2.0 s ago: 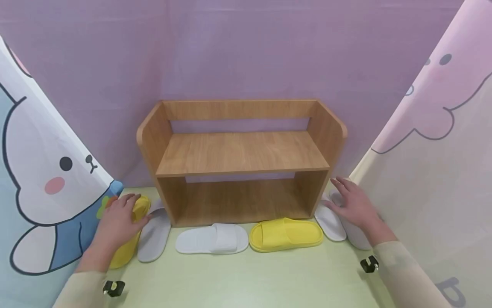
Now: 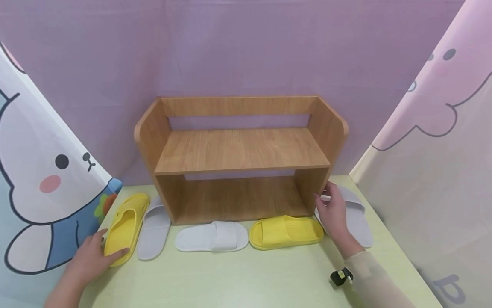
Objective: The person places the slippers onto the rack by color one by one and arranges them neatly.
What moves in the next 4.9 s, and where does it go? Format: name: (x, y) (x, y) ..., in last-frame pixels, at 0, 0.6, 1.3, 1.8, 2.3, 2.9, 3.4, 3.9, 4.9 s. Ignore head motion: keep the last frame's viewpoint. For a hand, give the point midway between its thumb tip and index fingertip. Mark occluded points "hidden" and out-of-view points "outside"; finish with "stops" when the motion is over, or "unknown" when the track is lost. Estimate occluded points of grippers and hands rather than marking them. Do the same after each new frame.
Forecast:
yellow slipper: (127, 228) (127, 228) (129, 225) (129, 225) (126, 216) (117, 195) (117, 181) (114, 165) (108, 139)
left hand: (114, 241) (116, 242) (118, 242) (119, 243) (112, 234) (106, 217) (109, 203) (106, 188) (102, 167)

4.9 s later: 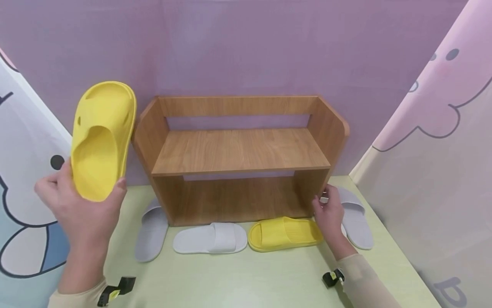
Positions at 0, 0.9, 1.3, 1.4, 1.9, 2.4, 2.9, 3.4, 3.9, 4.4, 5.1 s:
yellow slipper: (103, 139) (170, 136) (187, 141) (188, 143) (185, 152) (184, 148) (183, 148) (181, 148) stops
left hand: (97, 168) (159, 161) (176, 161) (177, 162) (174, 163) (174, 158) (173, 157) (172, 157) (174, 161) (159, 181) (158, 192)

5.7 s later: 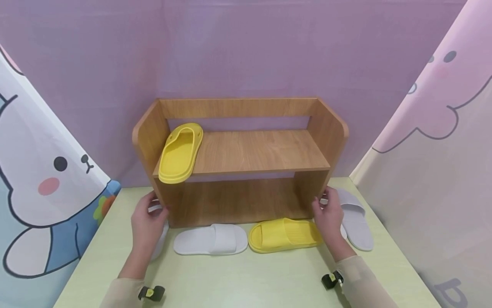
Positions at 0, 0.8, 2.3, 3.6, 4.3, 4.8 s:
yellow slipper: (285, 235) (285, 235) (283, 235) (280, 224) (273, 205) (266, 195)
right hand: (318, 195) (311, 218) (300, 237) (299, 229) (296, 215) (290, 204)

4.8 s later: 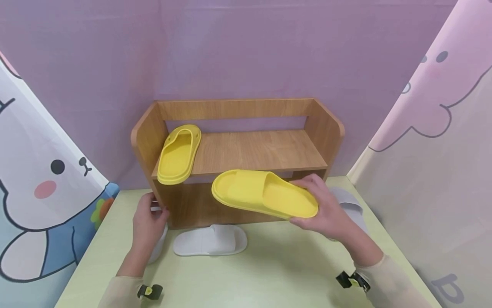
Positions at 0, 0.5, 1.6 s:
yellow slipper: (264, 194) (256, 172) (235, 145)
right hand: (289, 203) (279, 185) (248, 152)

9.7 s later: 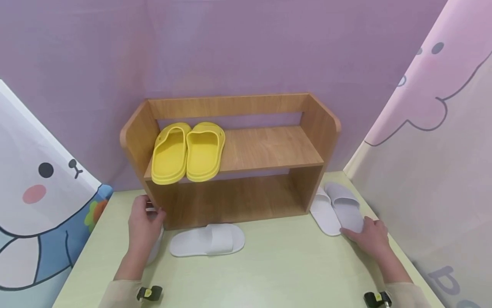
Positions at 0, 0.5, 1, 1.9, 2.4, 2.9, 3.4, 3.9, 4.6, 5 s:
light gray slipper: (345, 209) (346, 209) (350, 207) (359, 179) (363, 165) (367, 155) (364, 150) (334, 150) (300, 150) (294, 146)
right hand: (353, 226) (355, 227) (357, 225) (360, 203) (362, 193) (364, 186) (360, 184) (339, 183) (310, 173) (303, 166)

